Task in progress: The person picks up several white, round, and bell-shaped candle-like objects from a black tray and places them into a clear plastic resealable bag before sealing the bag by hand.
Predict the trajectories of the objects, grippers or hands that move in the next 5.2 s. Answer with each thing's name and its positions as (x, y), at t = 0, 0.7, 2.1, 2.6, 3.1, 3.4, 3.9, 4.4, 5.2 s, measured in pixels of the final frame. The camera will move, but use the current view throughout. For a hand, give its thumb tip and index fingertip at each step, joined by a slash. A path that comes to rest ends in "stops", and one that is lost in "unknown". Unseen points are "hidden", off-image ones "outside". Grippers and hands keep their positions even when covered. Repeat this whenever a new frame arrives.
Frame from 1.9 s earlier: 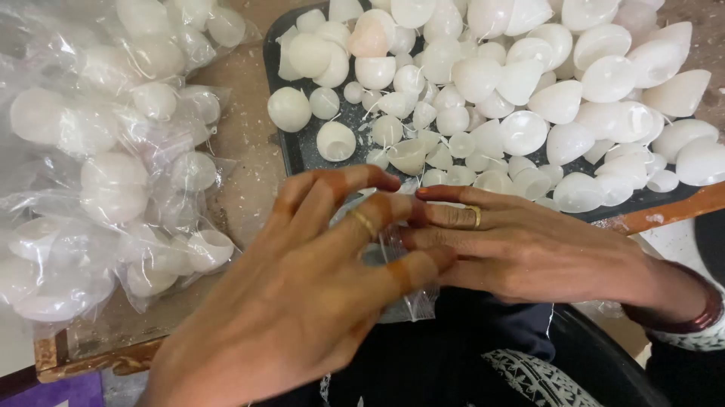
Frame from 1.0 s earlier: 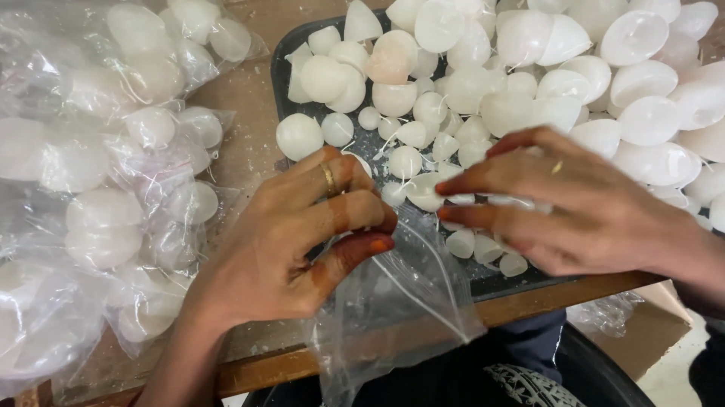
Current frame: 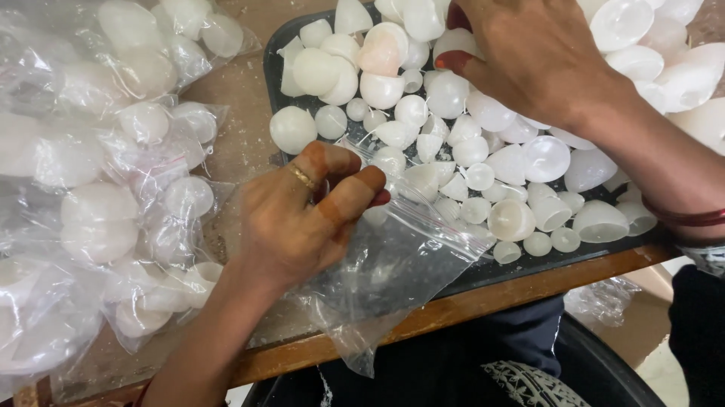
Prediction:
clear zip bag: (387, 258) (359, 257) (396, 225) (395, 226) (390, 233) (389, 239) (402, 230) (414, 235) (412, 242)
pinkish bell-shaped candle: (383, 50) (383, 50) (345, 31) (384, 53) (475, 136) (597, 189) (559, 245) (569, 230) (391, 244)
white bell-shaped candle: (315, 71) (315, 71) (315, 71) (341, 84) (373, 227) (401, 241) (389, 236) (367, 262) hidden
white bell-shaped candle: (455, 47) (373, 232) hidden hidden hidden hidden hidden hidden hidden
left hand: (389, 185)/(377, 175) (369, 185)/(354, 175) (345, 206)/(332, 205) (343, 204)/(330, 200) (333, 205)/(321, 209) (334, 242)/(320, 236) (349, 227)/(337, 218) (382, 224)/(355, 216) (364, 225)/(354, 226)
right hand: (441, 62)/(460, 16) (416, 230)/(375, 183) (345, 76)/(334, 26) (351, 101)/(344, 55) (435, 209)/(402, 133) (552, 240)/(525, 195) (533, 247)/(508, 235) (546, 223)/(542, 208) (510, 272)/(528, 214)

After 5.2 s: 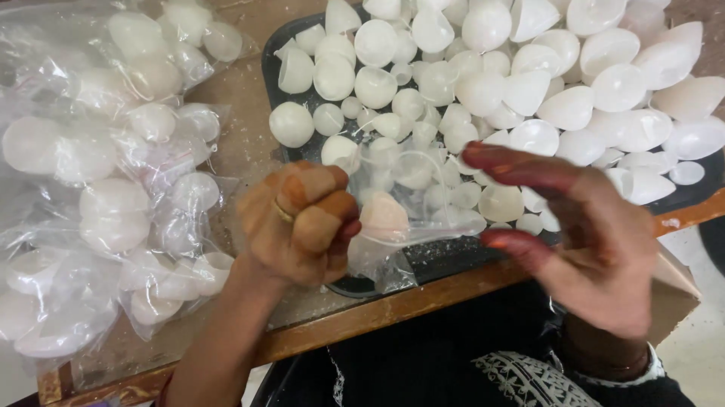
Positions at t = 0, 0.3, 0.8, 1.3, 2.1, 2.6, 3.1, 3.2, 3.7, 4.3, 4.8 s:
clear zip bag: (402, 215) (400, 210) (388, 188) (418, 165) (418, 165) (418, 165) (415, 185) (412, 187) (417, 185) (433, 174) (408, 229)
pinkish bell-shaped candle: (383, 217) (410, 202) (414, 184) (436, 166) (436, 166) (436, 166) (407, 190) (405, 193) (402, 193) (427, 180) (427, 199)
white bell-shaped candle: (534, 139) (534, 139) (534, 139) (534, 139) (489, 108) (472, 139) (420, 180) (419, 178) (413, 184) hidden hidden
left hand: (357, 200)/(348, 200) (350, 198)/(341, 200) (323, 184)/(310, 184) (345, 171)/(330, 151) (328, 142)/(321, 118) (391, 157)/(417, 95) (370, 141)/(373, 129) (371, 125)/(374, 102) (377, 147)/(379, 126) (341, 168)/(336, 158) (451, 264)/(458, 233)
right hand: (490, 233)/(500, 177) (642, 179)/(651, 175) (604, 156)/(614, 156) (556, 125)/(556, 84) (502, 118)/(516, 53) (500, 145)/(484, 91) (464, 193)/(432, 139) (462, 194)/(435, 136) (462, 203)/(462, 141) (549, 164)/(578, 136) (516, 231)/(551, 211)

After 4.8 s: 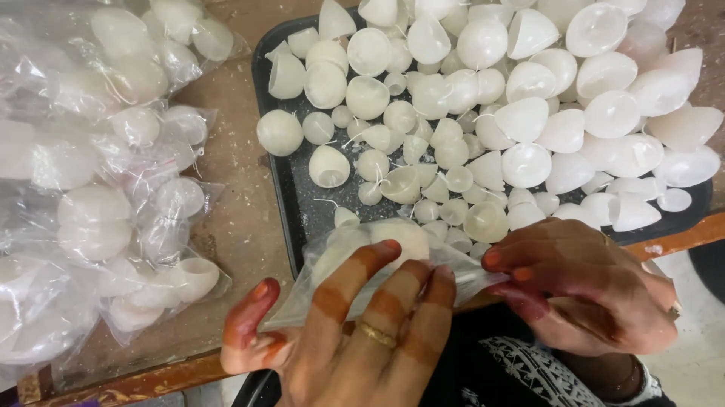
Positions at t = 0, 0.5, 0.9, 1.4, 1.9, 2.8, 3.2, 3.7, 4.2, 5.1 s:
clear zip bag: (379, 271) (378, 279) (369, 282) (384, 273) (447, 230) (419, 243) (400, 244) (386, 253) (394, 255) (391, 239)
pinkish bell-shaped candle: (402, 240) (400, 247) (400, 245) (407, 240) (445, 218) (446, 222) (427, 237) (416, 238) stops
left hand: (422, 311)/(430, 280) (428, 369)/(444, 304) (434, 383)/(450, 329) (443, 356)/(452, 296) (429, 261)/(402, 205) (422, 351)/(386, 292) (391, 304)/(379, 285) (413, 314)/(396, 295) (402, 307)/(394, 295) (438, 296)/(419, 279)
right hand: (492, 277)/(528, 261) (492, 296)/(498, 270) (491, 302)/(492, 297) (483, 284)/(489, 269) (532, 224)/(552, 205) (490, 219)/(496, 210) (446, 296)/(453, 251) (439, 308)/(436, 291) (452, 282)/(458, 275) (450, 269)/(456, 262)

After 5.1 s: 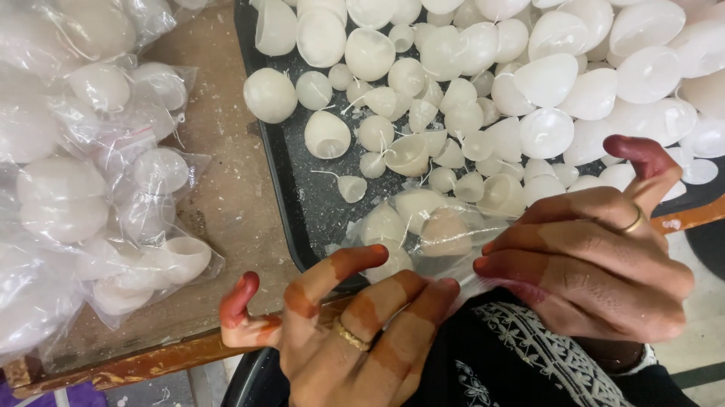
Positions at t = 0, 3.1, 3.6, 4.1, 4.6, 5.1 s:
clear zip bag: (419, 240) (129, 160) (110, 156) stops
clear zip bag: hidden hidden hidden hidden (311, 234) (318, 220)
pinkish bell-shaped candle: (446, 233) (192, 151) (175, 148) stops
left hand: (471, 305)/(453, 288) (248, 214)/(239, 204) (225, 244)/(228, 228) (238, 232)/(230, 213) (308, 286)/(263, 244) (251, 237)/(239, 245)

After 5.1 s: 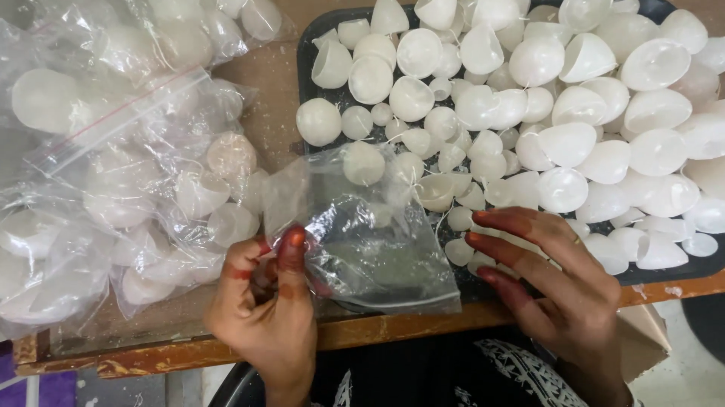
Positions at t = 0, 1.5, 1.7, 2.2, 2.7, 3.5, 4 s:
clear zip bag: (360, 232) (396, 232) (379, 236) (375, 266) (341, 278) (337, 238) (358, 216)
left hand: (300, 239)/(288, 245) (416, 291)/(410, 279) (412, 302)/(408, 294) (409, 316)/(415, 325) (387, 302)/(388, 278) (379, 252)/(383, 208) (406, 251)/(405, 201)
right hand: (477, 265)/(472, 230) (451, 277)/(511, 223) (441, 286)/(490, 272) (443, 318)/(440, 302) (416, 335)/(412, 303) (541, 194)/(565, 149) (646, 204)/(708, 162)

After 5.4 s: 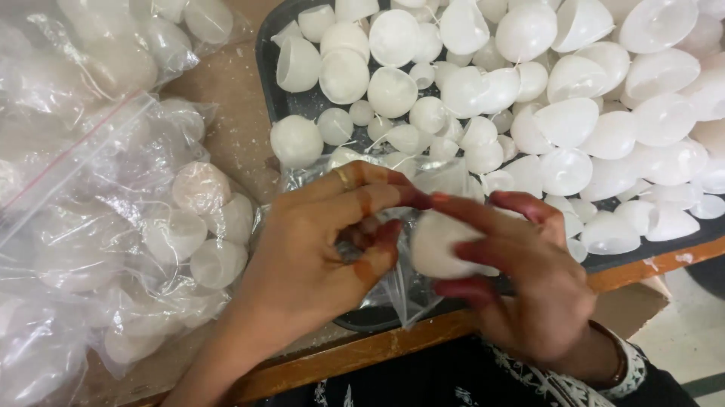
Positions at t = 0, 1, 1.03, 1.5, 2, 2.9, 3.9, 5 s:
clear zip bag: (385, 232) (379, 246) (381, 247) (389, 257) (389, 253) (397, 255) (396, 249) (395, 246)
cream bell-shaped candle: (444, 243) (356, 257) (358, 258) hidden hidden hidden hidden hidden
white bell-shaped candle: (522, 176) (534, 186) (533, 187) (609, 187) (375, 232) hidden hidden hidden
large white bell-shaped candle: (564, 122) (564, 122) (564, 122) (564, 122) (564, 122) (564, 122) (580, 139) (387, 217)
left hand: (390, 241)/(415, 198) (334, 216)/(349, 211) (333, 215)/(348, 209) (353, 224)/(367, 209) (355, 219)/(371, 209) (344, 217)/(365, 220) (362, 213)/(382, 206) (330, 225)/(344, 206)
right hand: (450, 264)/(470, 245) (522, 210)/(531, 172) (523, 211)/(532, 175) (580, 218)/(647, 181) (480, 206)/(499, 171) (464, 309)/(463, 307) (581, 163)/(608, 126) (416, 338)/(411, 300)

